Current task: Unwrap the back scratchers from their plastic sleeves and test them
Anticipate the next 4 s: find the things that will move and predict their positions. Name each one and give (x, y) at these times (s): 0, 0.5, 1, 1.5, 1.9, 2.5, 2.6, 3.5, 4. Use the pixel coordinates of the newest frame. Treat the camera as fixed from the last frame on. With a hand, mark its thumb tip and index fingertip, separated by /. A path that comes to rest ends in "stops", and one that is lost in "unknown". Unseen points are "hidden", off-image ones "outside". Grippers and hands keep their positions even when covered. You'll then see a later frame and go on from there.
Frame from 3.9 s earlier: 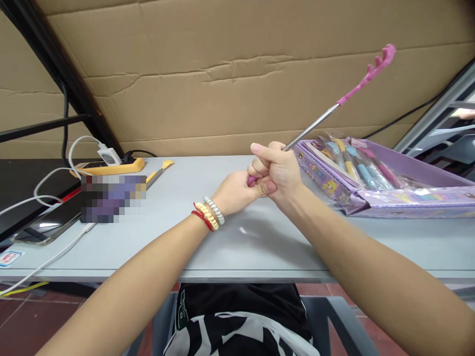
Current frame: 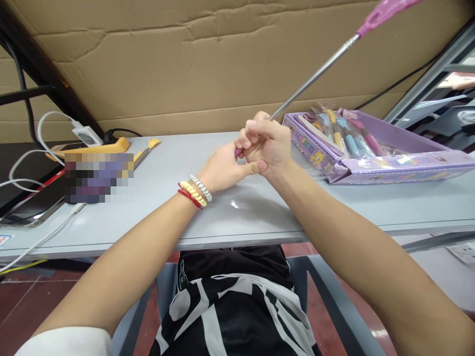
pink telescopic back scratcher: (327, 65) (341, 76) (345, 70) (322, 72) (346, 81) (355, 72) (368, 68) (346, 67) (343, 71)
left hand: (271, 167)/(248, 160) (272, 161)/(241, 167) (271, 166)/(237, 162) (270, 166)/(246, 156) (265, 166)/(229, 164) (266, 168)/(226, 167) (255, 175)/(222, 175) (223, 167)/(234, 161) (248, 145)/(244, 155)
right hand: (246, 117)/(267, 134) (245, 114)/(277, 134) (253, 117)/(275, 134) (242, 123)/(262, 125) (245, 121)/(272, 133) (265, 108)/(285, 129) (290, 98)/(304, 120) (277, 92)/(294, 121) (275, 84)/(273, 125)

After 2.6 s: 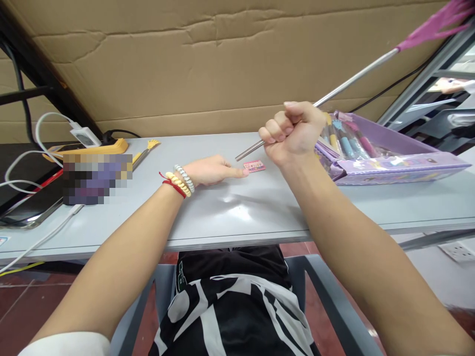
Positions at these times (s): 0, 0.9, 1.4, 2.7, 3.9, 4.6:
pink telescopic back scratcher: (360, 74) (340, 73) (337, 76) (247, 137) (251, 135) (202, 141)
pink handle grip: hidden hidden hidden (214, 172) (170, 150) (145, 157)
left hand: (253, 176)/(221, 176) (222, 168)/(232, 162) (246, 147)/(243, 157) (229, 144)/(207, 159) (174, 155)/(165, 153) (201, 152)/(197, 155)
right hand: (287, 101)/(300, 123) (274, 96)/(291, 123) (272, 88)/(271, 128) (254, 120)/(269, 118) (254, 109)/(271, 88) (243, 119)/(257, 117)

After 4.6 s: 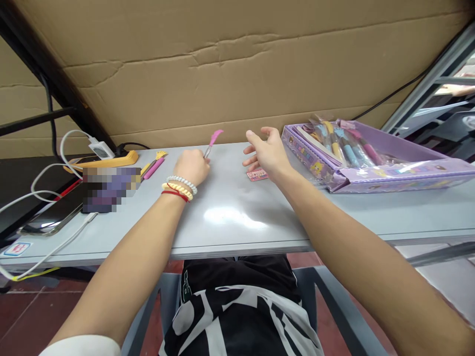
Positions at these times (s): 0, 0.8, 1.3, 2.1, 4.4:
pink telescopic back scratcher: (207, 151) (163, 162) (162, 161) (155, 168) (155, 168)
left hand: (206, 162)/(202, 164) (170, 163)/(157, 161) (166, 164)/(153, 162) (185, 163)/(172, 159) (221, 182)/(212, 174)
right hand: (245, 131)/(258, 128) (236, 137)/(242, 134) (233, 141)/(237, 140) (245, 151)/(246, 151) (350, 131)/(345, 127)

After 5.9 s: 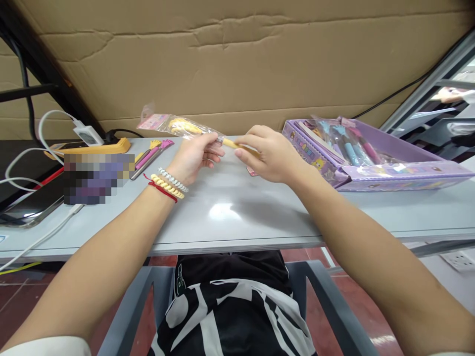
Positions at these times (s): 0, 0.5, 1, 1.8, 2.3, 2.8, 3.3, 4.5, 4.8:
yellow telescopic back scratcher: (214, 137) (196, 127) (201, 130) (198, 126) (196, 129) (198, 128) (198, 128) (198, 128) (201, 133)
clear plastic sleeve: (194, 131) (176, 125) (181, 122) (180, 121) (178, 123) (180, 123) (179, 122) (169, 117) (169, 120)
left hand: (220, 135)/(220, 144) (196, 117)/(194, 129) (201, 120)/(197, 130) (207, 114)/(200, 130) (209, 114)/(202, 131) (208, 114)/(202, 131) (213, 115)/(207, 132) (211, 111)/(216, 124) (209, 111)/(219, 127)
right hand: (238, 153)/(234, 148) (263, 152)/(252, 147) (254, 158)/(244, 151) (240, 159)/(240, 154) (245, 155)/(248, 145) (239, 149)/(252, 155) (236, 147)/(247, 161) (237, 147)/(244, 157) (235, 150)/(242, 164)

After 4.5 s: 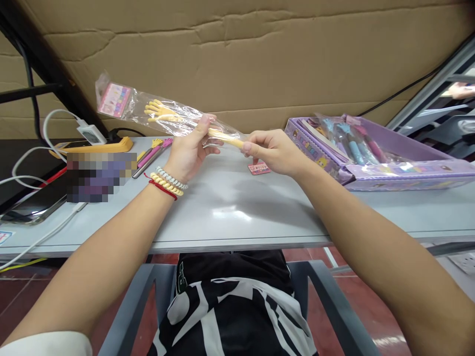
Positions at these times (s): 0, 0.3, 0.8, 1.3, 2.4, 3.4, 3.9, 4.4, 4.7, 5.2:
yellow telescopic back scratcher: (199, 127) (202, 131) (209, 138) (216, 131) (329, 67) (280, 138) (254, 139) (252, 134) (247, 141) (243, 142)
clear plastic sleeve: (169, 115) (170, 118) (176, 125) (175, 122) (204, 149) (216, 192) stops
left hand: (211, 109)/(217, 122) (210, 109)/(220, 125) (185, 99)/(200, 120) (159, 95)/(194, 110) (188, 119)/(193, 127) (239, 154)/(238, 154) (235, 150)/(211, 163) (220, 148)/(230, 146) (233, 152)/(231, 158) (231, 152)/(224, 162)
right hand: (238, 145)/(245, 156) (235, 148)/(243, 163) (236, 155)/(249, 167) (246, 137)/(256, 157) (307, 85)/(307, 95) (252, 124)/(240, 151) (261, 114)/(248, 139) (282, 102)/(265, 127) (266, 124)/(262, 129) (260, 121)/(259, 134)

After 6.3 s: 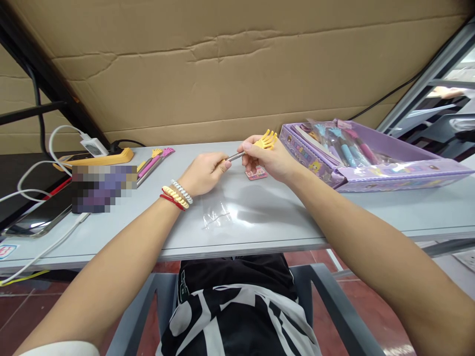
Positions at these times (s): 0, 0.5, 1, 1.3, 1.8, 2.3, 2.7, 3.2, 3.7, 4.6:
yellow telescopic back scratcher: (233, 157) (234, 156) (233, 155) (232, 158) (247, 142) (279, 129) (257, 127) (228, 151) (235, 157) (259, 138)
left hand: (230, 162)/(222, 173) (233, 159)/(217, 173) (231, 158)/(228, 169) (236, 160)/(233, 168) (229, 152)/(219, 166) (195, 152)/(182, 160) (175, 149)/(169, 153) (215, 158)/(210, 163) (231, 166)/(230, 156) (232, 171)/(225, 175)
right hand: (241, 144)/(243, 154) (242, 140)/(240, 152) (239, 144)/(244, 148) (233, 155)/(238, 157) (285, 100)/(275, 124) unknown

